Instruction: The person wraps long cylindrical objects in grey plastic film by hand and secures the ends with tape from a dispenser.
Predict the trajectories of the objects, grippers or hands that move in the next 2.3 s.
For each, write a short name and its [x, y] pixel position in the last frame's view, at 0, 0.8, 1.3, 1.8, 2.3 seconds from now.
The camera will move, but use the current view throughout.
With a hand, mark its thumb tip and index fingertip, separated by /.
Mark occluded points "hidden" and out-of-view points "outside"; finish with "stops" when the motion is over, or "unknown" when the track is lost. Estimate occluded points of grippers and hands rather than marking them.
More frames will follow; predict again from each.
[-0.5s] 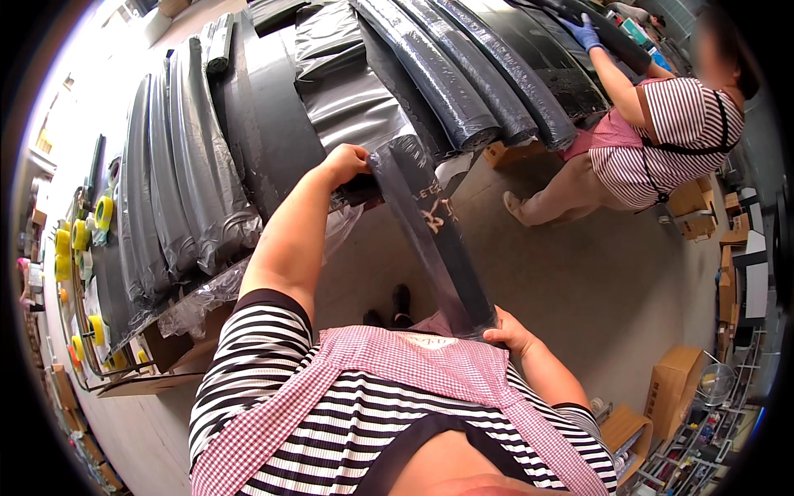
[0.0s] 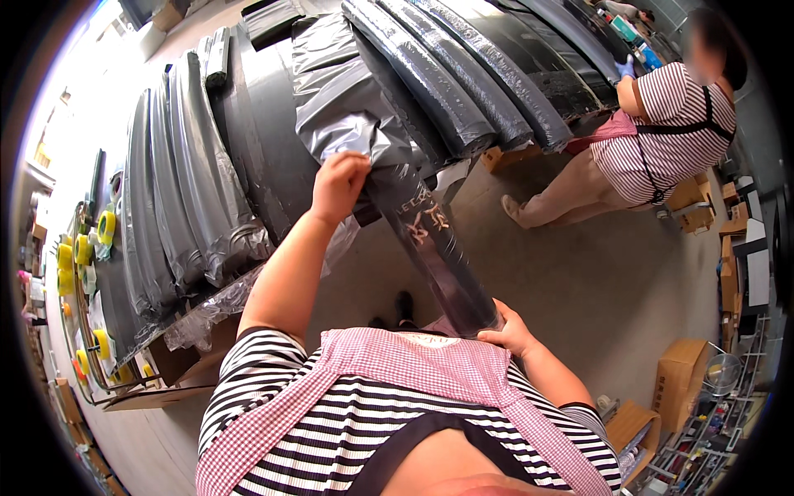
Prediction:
black roll in clear wrap: [432, 246] [381, 183] [358, 164] [372, 160] [372, 147]
grey plastic film sleeve: [344, 97] [307, 8] [309, 36] [344, 73] [348, 90]
left hand: [365, 169]/[367, 167] [310, 52]/[310, 50] [329, 98]/[327, 96] [361, 173]/[359, 171] [303, 55]/[311, 55]
right hand: [479, 338]/[480, 300] [394, 198]/[387, 172] [392, 180]/[398, 164] [408, 161]/[395, 152] [369, 43]/[372, 45]

